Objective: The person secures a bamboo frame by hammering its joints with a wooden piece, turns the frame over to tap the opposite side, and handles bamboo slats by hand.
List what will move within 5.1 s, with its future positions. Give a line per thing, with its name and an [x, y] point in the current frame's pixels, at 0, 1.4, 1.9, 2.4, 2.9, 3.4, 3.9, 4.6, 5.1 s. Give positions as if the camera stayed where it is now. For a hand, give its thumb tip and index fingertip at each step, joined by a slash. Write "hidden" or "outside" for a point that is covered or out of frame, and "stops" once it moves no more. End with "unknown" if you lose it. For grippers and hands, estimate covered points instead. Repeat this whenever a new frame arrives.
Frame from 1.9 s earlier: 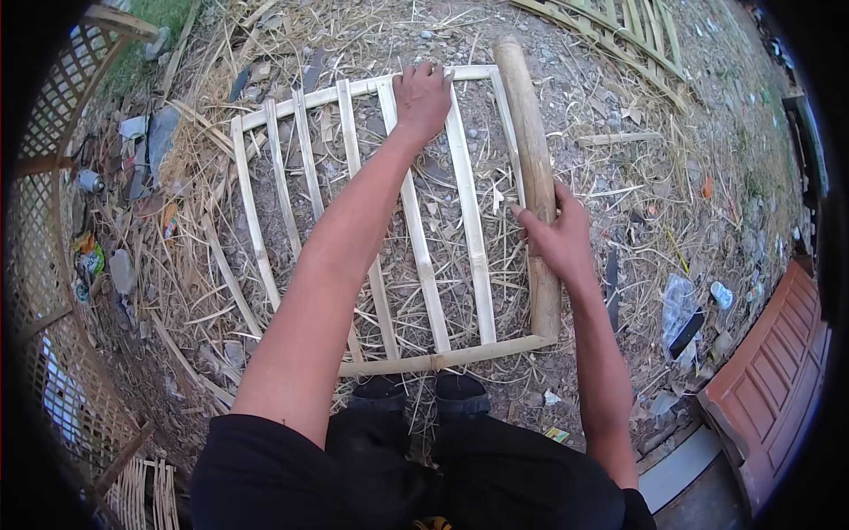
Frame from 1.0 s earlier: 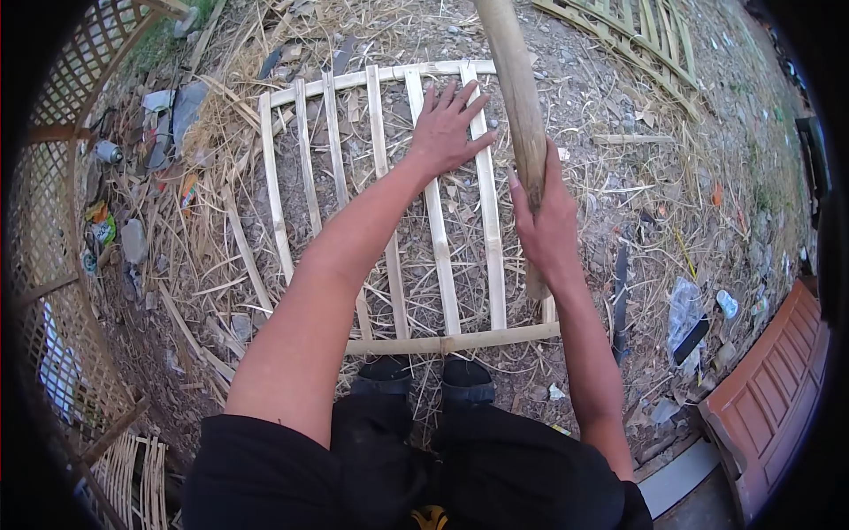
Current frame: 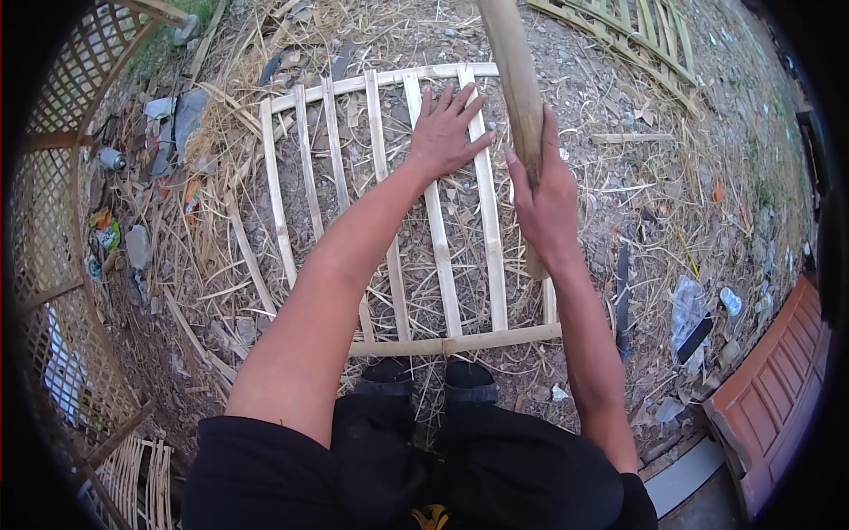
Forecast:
thick wooden club: [525, 126] [526, 135] [529, 141] [536, 142] [541, 158] [516, 144] [563, 137] [514, 168] [528, 167]
left hand: [494, 135]/[482, 93] [491, 136]/[481, 94] [487, 137]/[478, 97] [490, 134]/[482, 96] [490, 144]/[473, 106] [467, 154]/[466, 137] stops
right hand: [508, 162]/[545, 111] [509, 165]/[534, 108] [517, 170]/[547, 127] [524, 153]/[541, 116] [534, 185]/[564, 142] [509, 166]/[531, 119] [544, 149]/[579, 107] [506, 188]/[524, 145] [515, 179]/[538, 146]

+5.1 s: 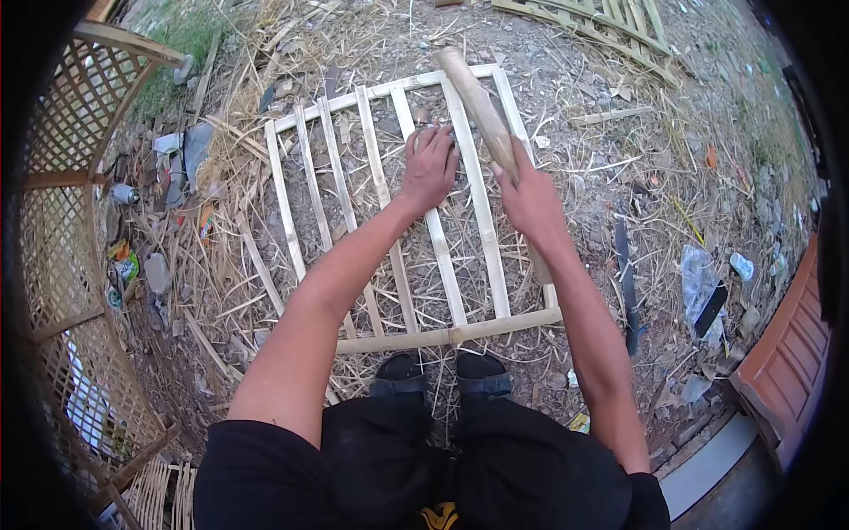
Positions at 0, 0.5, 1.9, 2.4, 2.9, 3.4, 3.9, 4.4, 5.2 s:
slatted bamboo frame: [410, 205] [410, 205] hidden [396, 112] [406, 115] [400, 135] stops
thick wooden club: [507, 155] [599, 239] hidden [613, 282] [559, 275] [535, 293] [550, 287] [525, 305] [548, 307]
left hand: [455, 150]/[453, 137] [423, 84]/[406, 67] unknown
right hand: [495, 168]/[514, 134] [588, 269]/[604, 251] unknown

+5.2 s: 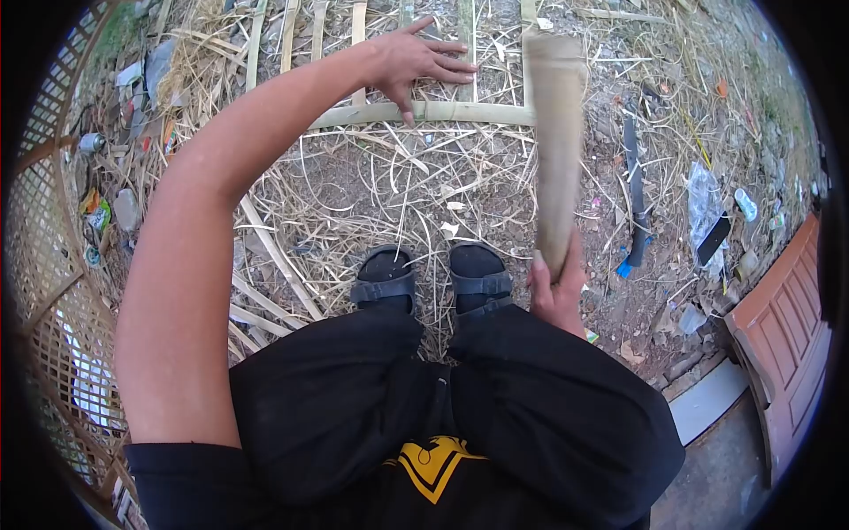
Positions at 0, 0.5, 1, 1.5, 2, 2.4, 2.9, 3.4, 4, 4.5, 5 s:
slatted bamboo frame: [382, 20] [382, 20] [382, 20] [382, 20] [382, 20] [382, 20] [382, 20] [382, 20] [382, 20] [382, 20] outside
thick wooden club: [557, 192] [523, 191] [540, 195] [524, 193] [524, 209] [518, 215] [558, 195] [523, 216] [581, 175] [566, 193] [545, 208]
right hand: [531, 254]/[553, 215] [531, 245]/[548, 211] [533, 258]/[546, 229] [531, 259]/[540, 242] [529, 269]/[537, 246] [525, 259]/[533, 251] [531, 269]/[530, 251] [532, 250]/[533, 249] [552, 247]/[550, 245] [552, 242]/[544, 246] [533, 257]/[529, 264]

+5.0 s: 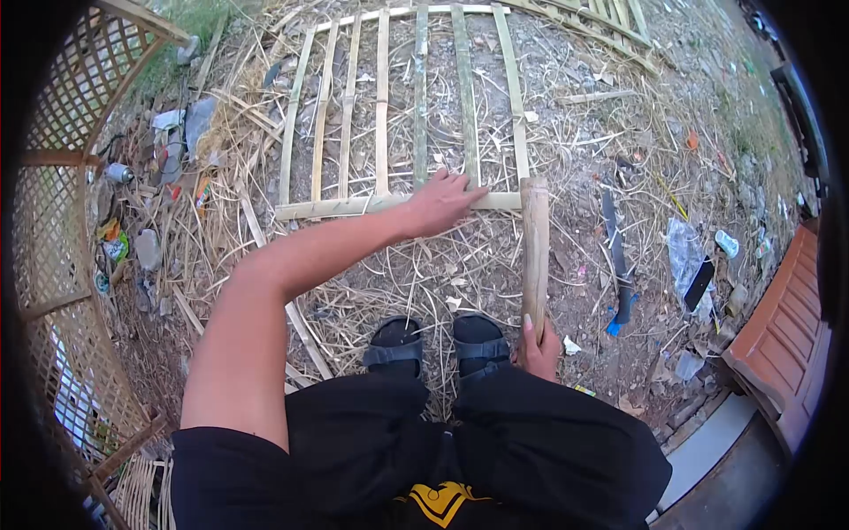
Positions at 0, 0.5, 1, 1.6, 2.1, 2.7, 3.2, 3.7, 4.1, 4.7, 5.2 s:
slatted bamboo frame: [402, 95] [399, 73] [393, 23] outside outside outside outside outside outside outside outside
thick wooden club: [535, 278] [563, 271] [559, 274] [573, 267] [572, 257] [570, 261] [561, 260] [561, 247] [555, 250] stops
left hand: [469, 220]/[482, 190] [468, 177]/[494, 157] [483, 67]/[486, 48] unknown
right hand: [526, 320]/[524, 328] [544, 314]/[538, 317] [544, 312]/[539, 318] [557, 299]/[549, 306] [560, 285]/[556, 293] [556, 287]/[559, 291] [548, 281]/[547, 290] [549, 271]/[550, 279] [543, 274]/[545, 283] [546, 283]/[544, 288] [542, 283]/[545, 289]

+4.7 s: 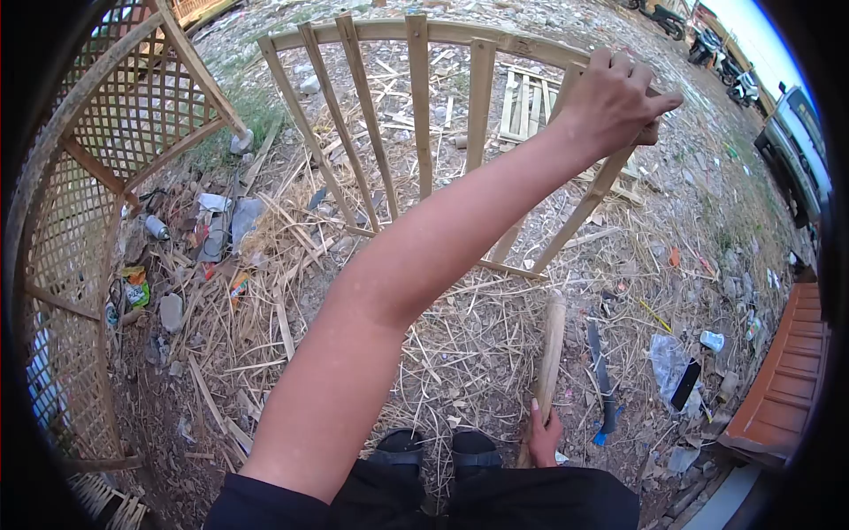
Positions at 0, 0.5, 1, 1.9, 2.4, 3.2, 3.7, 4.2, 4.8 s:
slatted bamboo frame: [454, 162] [478, 147] [481, 141] [489, 173] [492, 186] [491, 190] [467, 218] [450, 242] [487, 243]
left hand: [650, 128]/[657, 96] [647, 119]/[662, 84] [647, 106]/[643, 85] [663, 156]/[649, 119] [667, 201]/[645, 161] [665, 177]/[635, 147] [531, 294]/[517, 280] [491, 356]/[515, 328] [496, 329]/[527, 300]
right hand: [535, 403]/[534, 408] [532, 403]/[535, 409] [534, 393]/[534, 401] [532, 403]/[535, 407] [532, 401]/[533, 407] [545, 406]/[543, 409] [547, 408]/[544, 412] [540, 419]/[554, 417] [520, 303]/[542, 262]

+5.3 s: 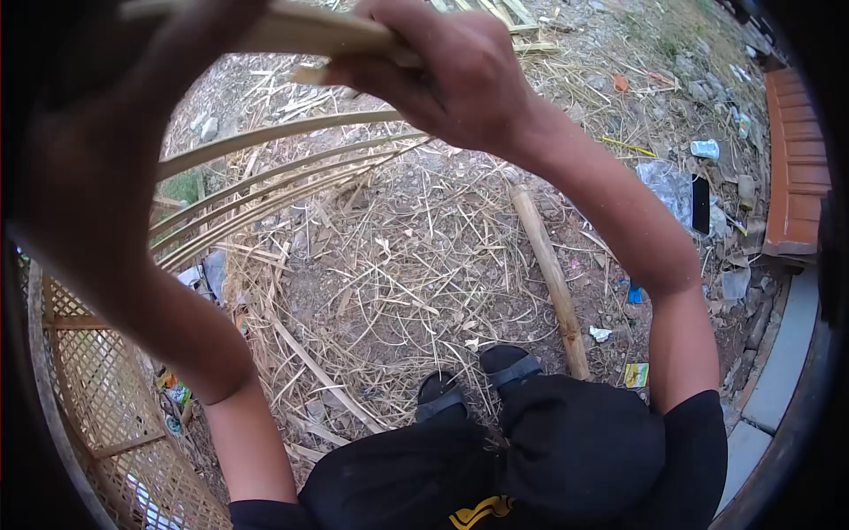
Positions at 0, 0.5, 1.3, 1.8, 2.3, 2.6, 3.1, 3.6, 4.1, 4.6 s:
slatted bamboo frame: [285, 166] [323, 242] [404, 217] [410, 227] [419, 229] [425, 235] [421, 235] [388, 238] stops
small nail: hidden hidden hidden hidden hidden hidden hidden [441, 318] [362, 300] [318, 312]
right hand: [315, 102]/[358, 62] outside [643, 222]/[644, 228] [677, 215]/[681, 216] [684, 212]/[691, 216] [689, 210]/[693, 211] [683, 192]/[687, 191] [451, 316]/[445, 311] [501, 289]/[500, 280] [554, 280]/[565, 261]

